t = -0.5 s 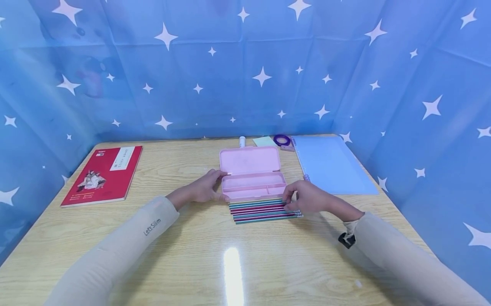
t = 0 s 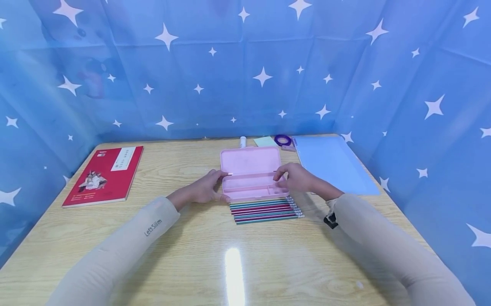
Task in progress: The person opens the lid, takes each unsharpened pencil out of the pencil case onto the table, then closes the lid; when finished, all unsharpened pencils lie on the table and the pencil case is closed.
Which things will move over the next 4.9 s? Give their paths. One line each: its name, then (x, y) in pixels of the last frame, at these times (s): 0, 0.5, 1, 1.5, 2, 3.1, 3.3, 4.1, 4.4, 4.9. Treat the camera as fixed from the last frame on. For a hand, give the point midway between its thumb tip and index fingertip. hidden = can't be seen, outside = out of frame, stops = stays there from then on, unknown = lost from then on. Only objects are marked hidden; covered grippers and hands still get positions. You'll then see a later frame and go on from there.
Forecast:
yellow pencil: hidden hidden (255, 187) (255, 185) (256, 186) (265, 209) (268, 215) (270, 222) stops
right hand: (281, 183) (280, 185) (280, 186) (281, 185) (282, 186) (296, 208) (298, 213) (302, 221) (303, 221) (299, 198)

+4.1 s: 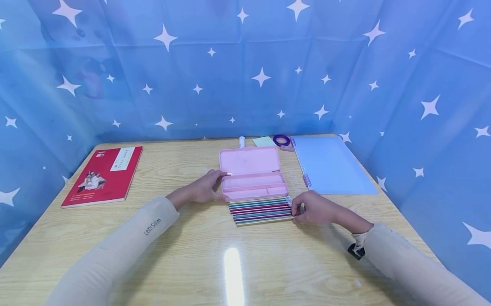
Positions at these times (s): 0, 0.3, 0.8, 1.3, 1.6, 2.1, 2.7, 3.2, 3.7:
pink pencil case: (252, 175) (252, 175) (252, 175) (252, 175) (252, 175) (252, 175) (254, 178) (256, 184) (255, 185)
right hand: (300, 220) (301, 220) (297, 197) (289, 177) (285, 178) (286, 175) (288, 179) (285, 181) (283, 180)

